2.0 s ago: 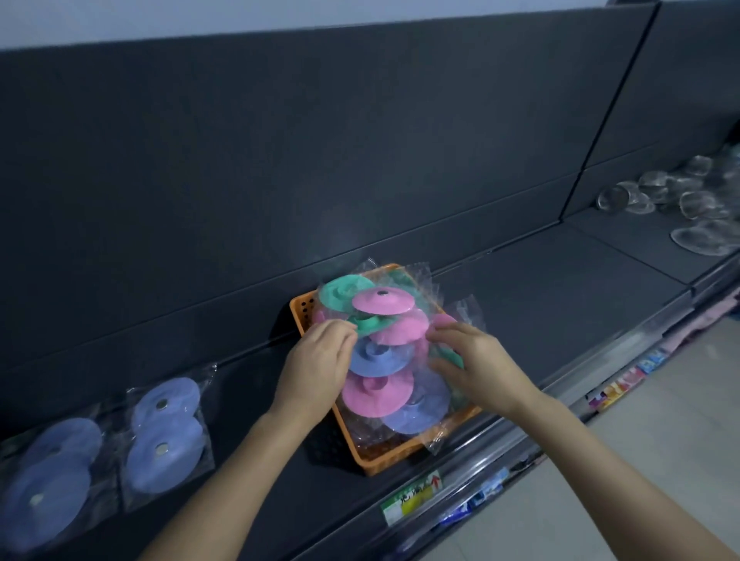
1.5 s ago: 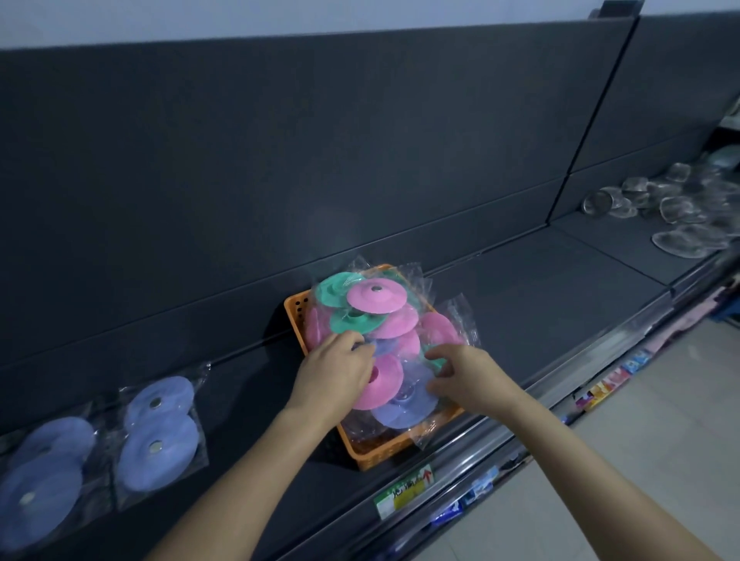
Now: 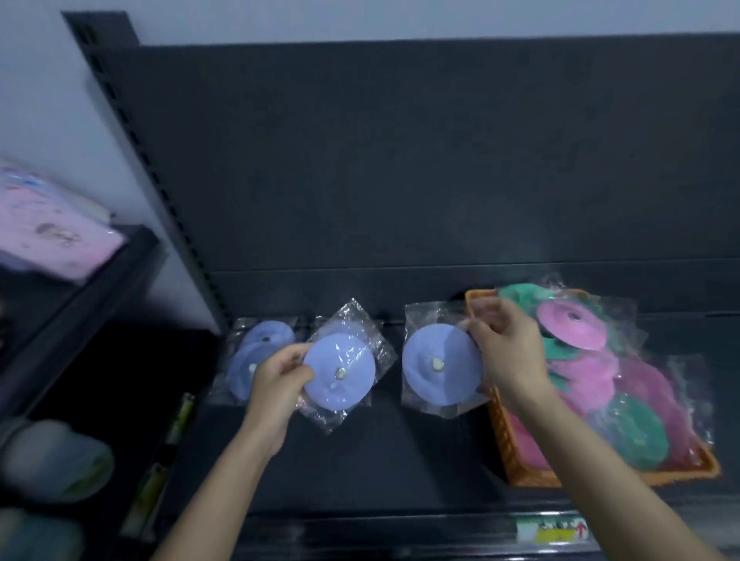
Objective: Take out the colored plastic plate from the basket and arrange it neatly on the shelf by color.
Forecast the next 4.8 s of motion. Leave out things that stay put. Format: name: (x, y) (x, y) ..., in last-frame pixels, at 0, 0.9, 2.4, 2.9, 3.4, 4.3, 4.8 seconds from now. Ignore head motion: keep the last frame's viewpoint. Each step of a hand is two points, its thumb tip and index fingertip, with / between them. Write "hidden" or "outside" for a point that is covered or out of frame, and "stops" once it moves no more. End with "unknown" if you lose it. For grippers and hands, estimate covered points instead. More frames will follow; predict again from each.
orange plastic basket: (590, 393) (590, 393) (590, 393) (590, 393) (574, 395) (650, 390) (675, 389)
wrapped blue plastic plate: (340, 372) (245, 404) (255, 400) (247, 400) stops
wrapped blue plastic plate: (441, 364) (343, 410) (327, 403) (338, 403) stops
left hand: (311, 377)/(323, 355) (232, 401)/(222, 380) (261, 401)/(235, 359) (346, 370)/(331, 332) (513, 368)/(487, 323) (600, 377)/(585, 329) (634, 377)/(615, 324)
right hand: (474, 324)/(468, 306) (378, 417)/(381, 415) (322, 425)/(324, 379) (414, 381)/(427, 347) (558, 365)/(566, 328) (665, 373)/(669, 329) (691, 376)/(702, 335)

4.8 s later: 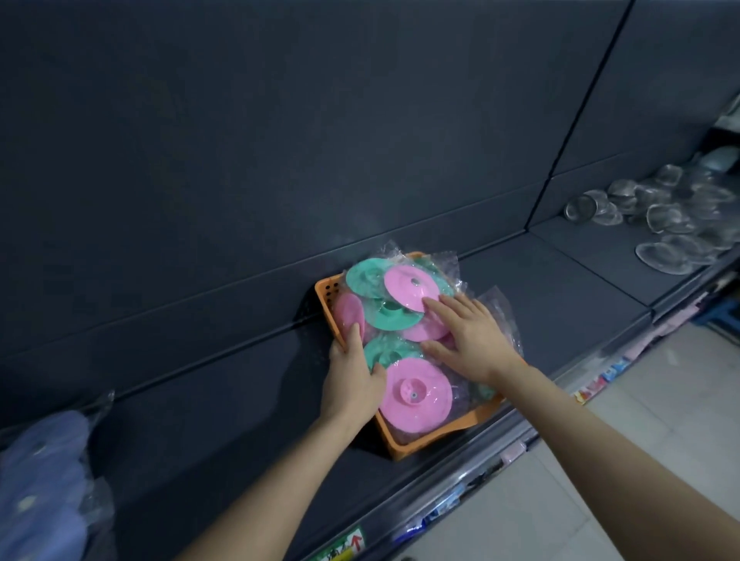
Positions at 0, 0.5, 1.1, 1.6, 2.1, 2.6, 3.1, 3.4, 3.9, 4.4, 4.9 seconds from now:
orange plastic basket: (413, 356) (430, 346) stops
pair of wrapped green plastic plates: (378, 295) (378, 295) (391, 270) (354, 241) (242, 313) (208, 404) (197, 406) (230, 438) (230, 435) (203, 427) (181, 422)
small wrapped pink plastic plate: (410, 287) (407, 284) (437, 241) (418, 248) (363, 256) (303, 330) (303, 360) (305, 361) stops
left hand: (379, 360)/(354, 312) (416, 333)/(376, 260) (391, 279)/(382, 268) (353, 248)/(355, 239) (220, 317)/(221, 307) (190, 402)/(186, 396) (137, 398)/(146, 391) (199, 427)/(204, 420) (193, 434)/(157, 420) (150, 426)/(134, 407) (148, 406)/(127, 373)
right hand: (419, 341)/(426, 296) (421, 317)/(417, 291) (460, 235)/(464, 246) (436, 248)/(441, 258) (395, 229)/(398, 240) (309, 300)/(308, 310) (283, 393)/(282, 391) (296, 388)/(292, 395) (256, 454)/(223, 403) (231, 439)/(206, 404) (211, 437)/(190, 402)

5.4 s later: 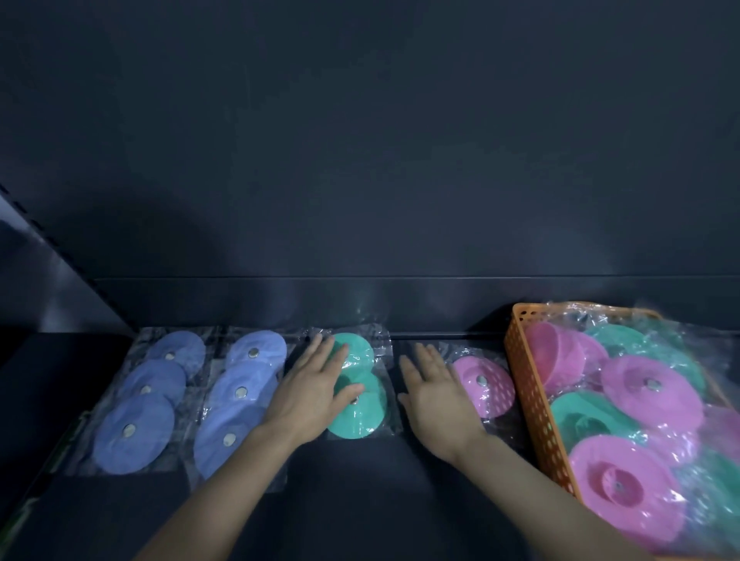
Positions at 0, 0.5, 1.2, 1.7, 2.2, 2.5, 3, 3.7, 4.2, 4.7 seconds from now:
small wrapped pink plastic plate: (483, 386) (481, 388) (434, 357) (439, 353) (456, 352) stops
wrapped pink plastic plate: (555, 355) (555, 355) (555, 355) (555, 355) (555, 355) (555, 355) (555, 355) (590, 357) (625, 336) (531, 316)
pair of wrapped pink plastic plates: (653, 405) (653, 405) (653, 405) (653, 405) (653, 405) (653, 405) (653, 405) outside outside outside
left hand: (359, 380)/(343, 337) (371, 392)/(357, 347) (372, 411)/(366, 354) (380, 401)/(364, 347) (508, 382)/(488, 326) (571, 450)/(580, 351) (663, 461)/(646, 355) (636, 336)/(651, 341) (654, 323)/(652, 312) (576, 317)/(564, 317)
right hand: (400, 387)/(402, 347) (470, 417)/(464, 368) (420, 391)/(406, 362) (431, 376)/(417, 351) (577, 364)/(556, 340) (617, 385)/(622, 348) (690, 389)/(700, 341) (706, 391)/(717, 350) (698, 395)/(724, 338) outside

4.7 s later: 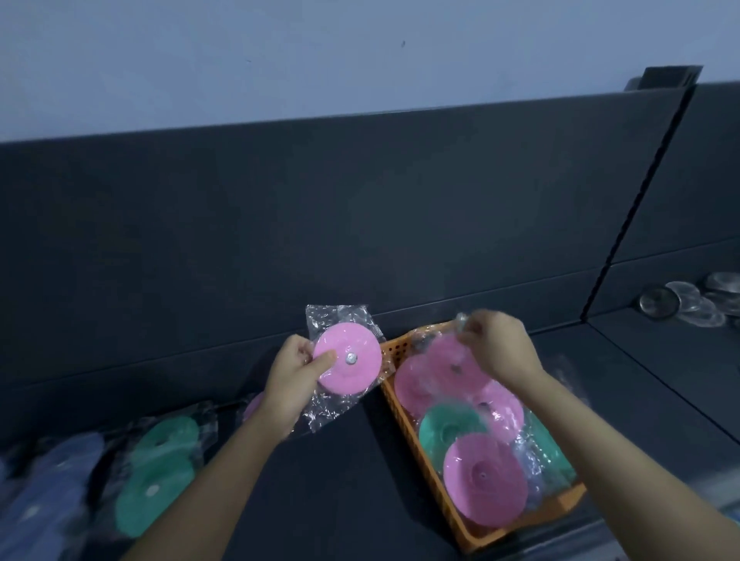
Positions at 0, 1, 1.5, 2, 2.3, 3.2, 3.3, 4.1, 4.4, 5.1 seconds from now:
wrapped pink plastic plate: (348, 357) (280, 447) (280, 437) (291, 441) (294, 444) (278, 446) (271, 448) (278, 448) (275, 445) (267, 443)
pair of wrapped pink plastic plates: (453, 370) (301, 501) (314, 502) (321, 493) (317, 492) (281, 478) (277, 477) (287, 477) (286, 473) (281, 490)
left hand: (332, 354)/(317, 357) (266, 459)/(273, 452) (260, 420)/(257, 413) (276, 419)/(278, 391) (284, 437)/(266, 404) (243, 425)/(238, 424) (254, 423)/(241, 420) (241, 439)/(229, 413) (244, 431)/(235, 409) (188, 480)/(181, 448)
right hand: (463, 333)/(476, 342) (345, 460)/(342, 450) (358, 463)/(354, 469) (364, 459)/(361, 467) (361, 459)/(360, 468) (329, 443)/(323, 452) (325, 444)/(318, 454) (345, 440)/(335, 454) stops

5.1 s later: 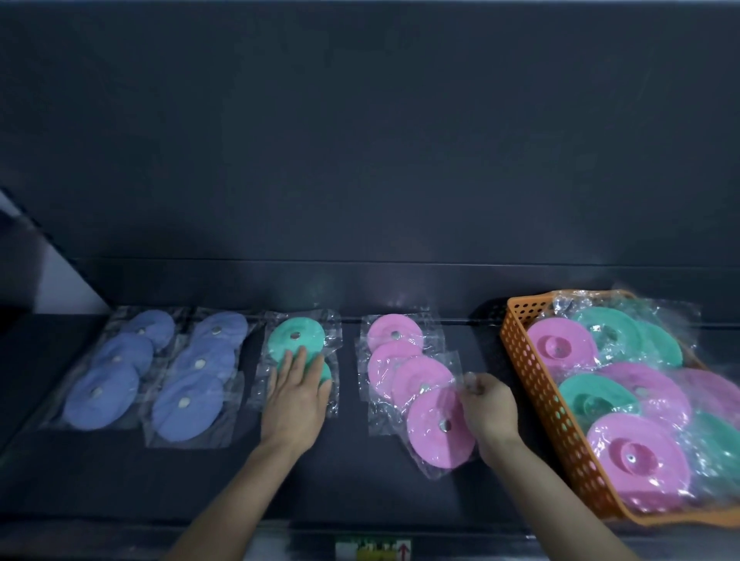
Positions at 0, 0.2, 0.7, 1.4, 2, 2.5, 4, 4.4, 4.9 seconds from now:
pair of wrapped pink plastic plates: (434, 411) (431, 414) (423, 415) (416, 416) (415, 422) (412, 423) stops
wrapped green plastic plate: (595, 399) (595, 399) (595, 399) (595, 399) (595, 399) (595, 399) (595, 399) (601, 402) (608, 370)
left hand: (323, 375)/(316, 347) (316, 377)/(312, 347) (379, 380)/(381, 363) (362, 368)/(363, 367) (350, 379)/(350, 384) (360, 376)/(368, 347) (583, 364)/(576, 340) (600, 387)/(576, 374) (571, 337)/(575, 340)
right hand: (466, 383)/(457, 388) (470, 394)/(456, 388) (468, 407)/(461, 407) (456, 408)/(452, 398) (461, 410)/(457, 410) (459, 414)/(462, 394) (663, 371)/(650, 354) (639, 337)/(629, 309) (626, 335)/(622, 314)

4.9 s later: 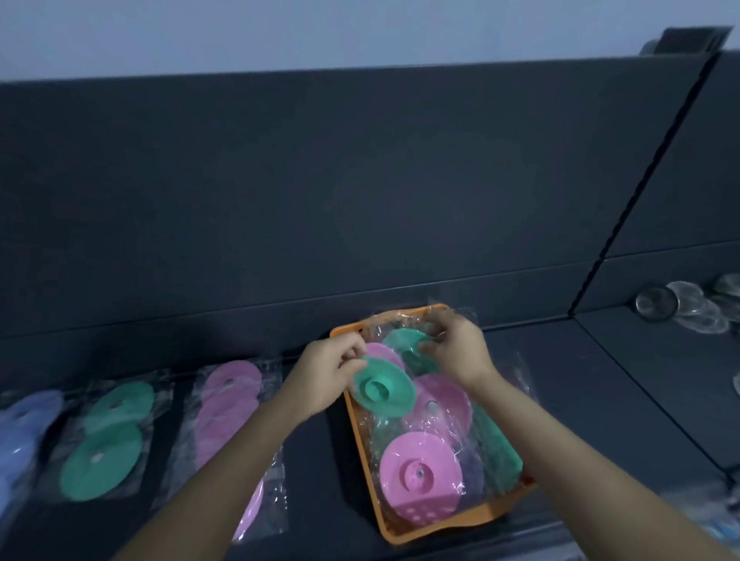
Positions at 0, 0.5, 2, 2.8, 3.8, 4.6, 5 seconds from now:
wrapped green plastic plate: (383, 389) (367, 374) (173, 402) (111, 422) (56, 473) (69, 487) (60, 487)
wrapped green plastic plate: (408, 348) (430, 322) (257, 354) (204, 423) (160, 393) (141, 470) (114, 537)
large wrapped green plastic plate: hidden (452, 362) (245, 397) (123, 469) outside stops
left hand: (360, 361)/(361, 363) (358, 366)/(344, 345) (159, 400)/(158, 399) (129, 439)/(122, 419) (49, 499)/(38, 473) (36, 518)/(51, 466) (29, 473)/(42, 456)
right hand: (422, 348)/(419, 329) (446, 315)/(451, 311) (277, 337)/(267, 330) (150, 496)/(161, 465) (194, 384)/(167, 377) (167, 434)/(145, 441) (77, 501)/(81, 486)

